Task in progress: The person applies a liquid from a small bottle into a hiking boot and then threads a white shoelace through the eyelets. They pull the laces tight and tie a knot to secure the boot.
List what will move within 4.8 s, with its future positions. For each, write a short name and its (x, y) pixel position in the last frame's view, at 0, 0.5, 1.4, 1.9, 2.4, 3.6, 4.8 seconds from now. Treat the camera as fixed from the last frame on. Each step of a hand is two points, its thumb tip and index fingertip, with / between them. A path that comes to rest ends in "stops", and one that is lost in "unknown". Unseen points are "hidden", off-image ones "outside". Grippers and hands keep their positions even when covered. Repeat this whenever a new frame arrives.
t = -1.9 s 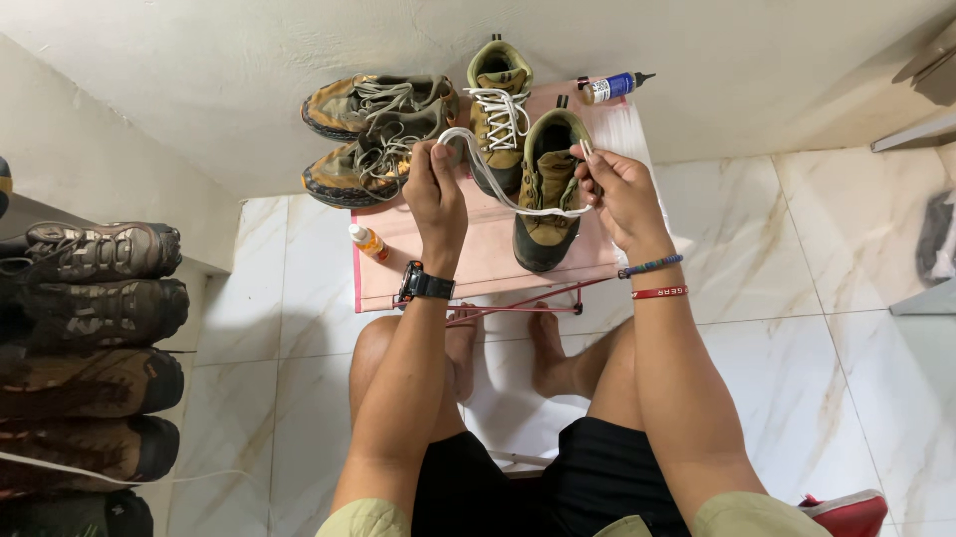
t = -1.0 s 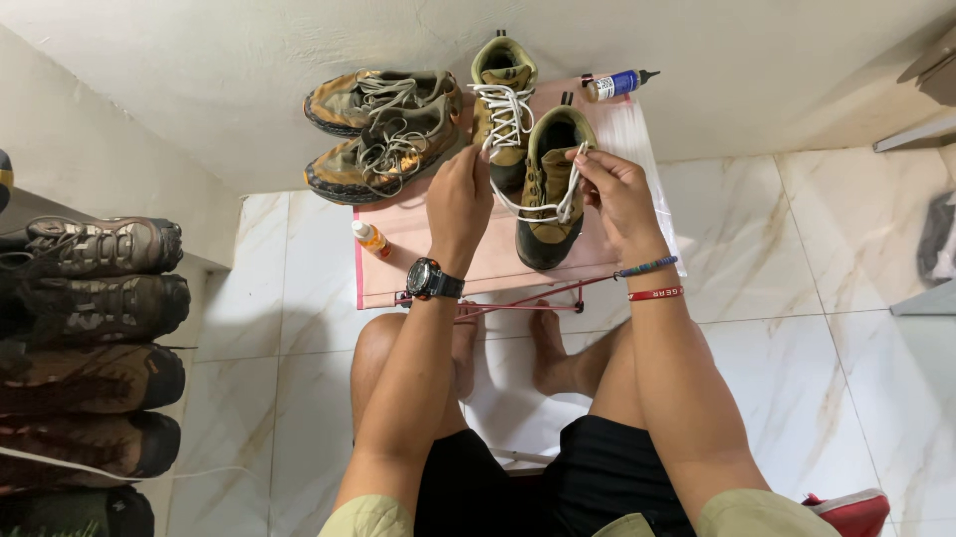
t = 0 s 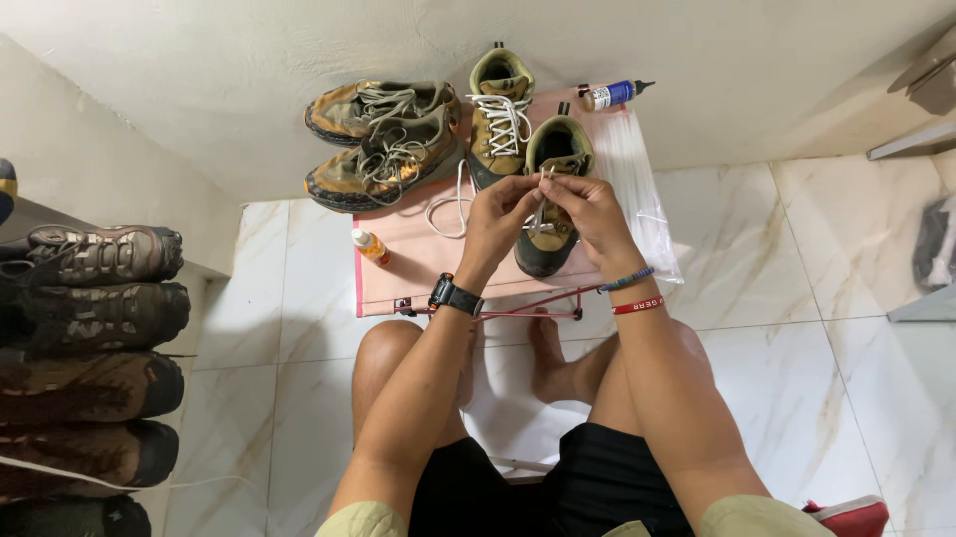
white shoelace: (460, 213) (460, 212) (461, 211) (507, 220) (520, 228) (523, 237) (524, 238)
left hand: (546, 189)/(543, 175) (544, 188)/(535, 180) (531, 183)/(536, 159) (506, 173)/(511, 170) (507, 181)/(510, 170) (527, 220)/(525, 216) (522, 228)/(525, 221)
right hand: (539, 179)/(537, 177) (541, 171)/(535, 167) (536, 176)/(534, 185) (530, 190)/(530, 193) (604, 179)/(608, 169) (591, 234)/(587, 229) (573, 234)/(577, 231)

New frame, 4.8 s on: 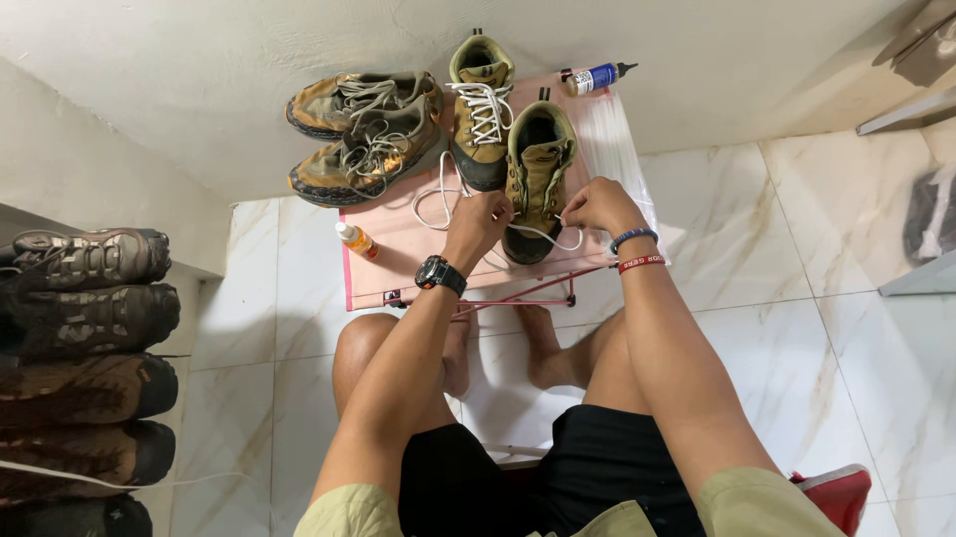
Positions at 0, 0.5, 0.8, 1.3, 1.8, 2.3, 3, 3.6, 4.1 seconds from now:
white shoelace: (511, 227) (507, 224) (506, 222) (451, 213) stops
right hand: (560, 221)/(564, 217) (553, 202)/(551, 198) (568, 220)/(569, 218) (555, 222)/(558, 219) (554, 220)/(557, 217) (553, 221)/(556, 218) (557, 223)/(555, 217) (540, 220)/(534, 218) (526, 219)/(526, 218)

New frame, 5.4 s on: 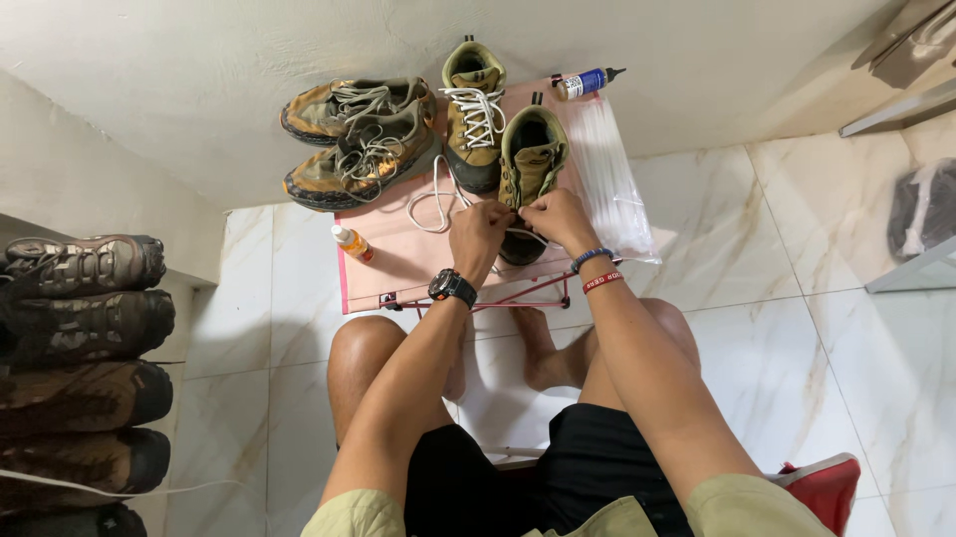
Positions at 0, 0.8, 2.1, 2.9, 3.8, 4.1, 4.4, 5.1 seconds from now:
left hand: (509, 219)/(510, 212) (513, 219)/(500, 207) (522, 210)/(528, 198) (510, 206)/(511, 201) (513, 208)/(516, 200) (513, 210)/(516, 201) (520, 210)/(521, 203) (523, 200)/(525, 194)
right hand: (518, 212)/(522, 223) (523, 213)/(520, 216) (531, 208)/(533, 211) (538, 200)/(538, 199) (543, 211)/(544, 215) (538, 200)/(540, 200) (528, 199)/(526, 194) (519, 187)/(517, 186)

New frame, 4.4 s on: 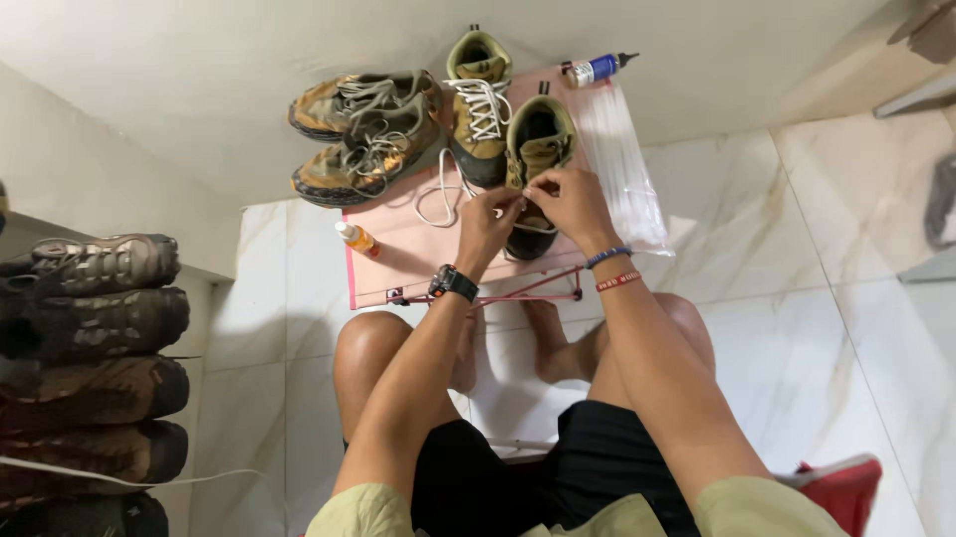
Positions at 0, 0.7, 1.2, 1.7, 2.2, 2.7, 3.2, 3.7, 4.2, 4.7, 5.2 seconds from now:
white shoelace: (448, 206) (444, 205) (442, 204) (439, 199) (441, 201) (442, 200) (441, 201) (506, 200) (500, 197) (489, 200) (510, 204)
left hand: (523, 201)/(524, 194) (524, 191)/(527, 185) (522, 189)/(526, 180) (521, 181)/(524, 172) (522, 175)/(523, 170) (528, 176)/(530, 170) (528, 177)/(532, 169) (516, 165)/(524, 156) (476, 148)/(491, 147) (469, 164)/(480, 166) (525, 213)/(522, 217)
right hand: (530, 190)/(527, 184) (519, 178)/(517, 177) (519, 179)/(522, 172) (523, 177)/(520, 165) (533, 175)/(519, 161) (546, 194)/(523, 187) (527, 199)/(532, 201) (537, 195)/(534, 191) (533, 197)/(530, 196) (538, 202)/(544, 202) (526, 193)/(525, 190)

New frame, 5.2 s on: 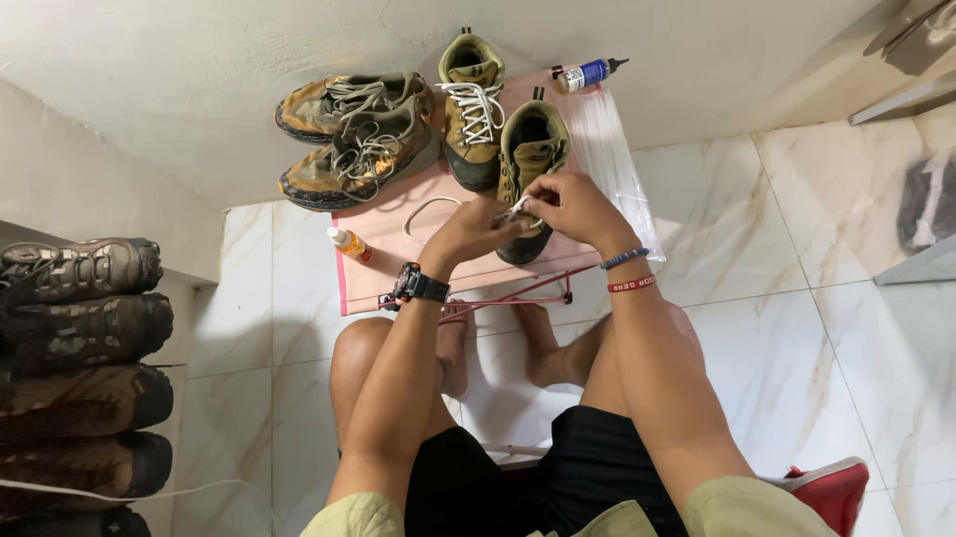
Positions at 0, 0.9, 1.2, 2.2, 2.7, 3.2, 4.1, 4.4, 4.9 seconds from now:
white shoelace: (508, 215) (467, 166) (463, 183) (506, 227) (500, 226) (500, 188) (497, 191) (483, 177) (486, 226)
left hand: (523, 224)/(520, 228) (422, 149)/(442, 167) (412, 152)/(430, 169) (497, 223)/(490, 233) (488, 230)/(486, 247) (511, 170)/(512, 190) (494, 180)/(495, 206) (451, 154)/(468, 170) (466, 173)/(460, 192)
right hand: (525, 205)/(524, 201) (531, 188)/(527, 182) (530, 201)/(526, 202) (549, 215)/(561, 233) (549, 209)/(556, 220) (532, 222)/(518, 199) (534, 203)/(532, 200) (535, 199)/(537, 193) (527, 174)/(570, 138)

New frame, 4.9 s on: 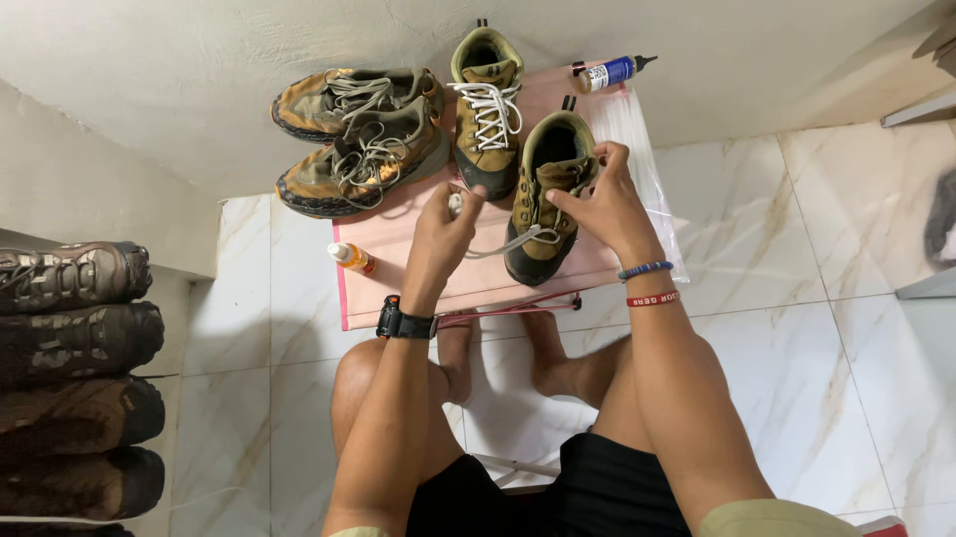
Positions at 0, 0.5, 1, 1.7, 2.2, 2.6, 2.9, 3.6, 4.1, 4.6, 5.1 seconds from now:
white shoelace: (500, 249) (508, 266) (512, 268) (520, 260) (505, 262) (462, 294) (464, 297) (453, 293) (453, 296) (484, 281) (463, 251)
olive hiking boot, unlaced: (548, 197) (550, 203) (553, 211) (568, 211) (559, 222) (497, 231) (479, 229) (471, 230) stops
olive hiking boot with white laces: (487, 112) (487, 112) (492, 112) (543, 113) stops
left hand: (481, 191)/(473, 210) (490, 194)/(483, 214) (510, 171)/(497, 207) (545, 163)/(516, 182) (488, 154)/(479, 164) (459, 196)/(457, 203) (446, 216)/(447, 218) (464, 219)/(442, 205) (458, 234)/(440, 246) (498, 313)/(480, 303) (483, 213)/(474, 234)
right hand: (548, 194)/(597, 155) (555, 195)/(577, 175) (559, 208)/(580, 187) (577, 207)/(599, 190) (567, 219)/(590, 200) (507, 220)/(517, 199) (503, 212)/(492, 190) (463, 204)/(485, 195) (455, 205)/(483, 192) (503, 224)/(497, 195) (463, 307)/(461, 263)

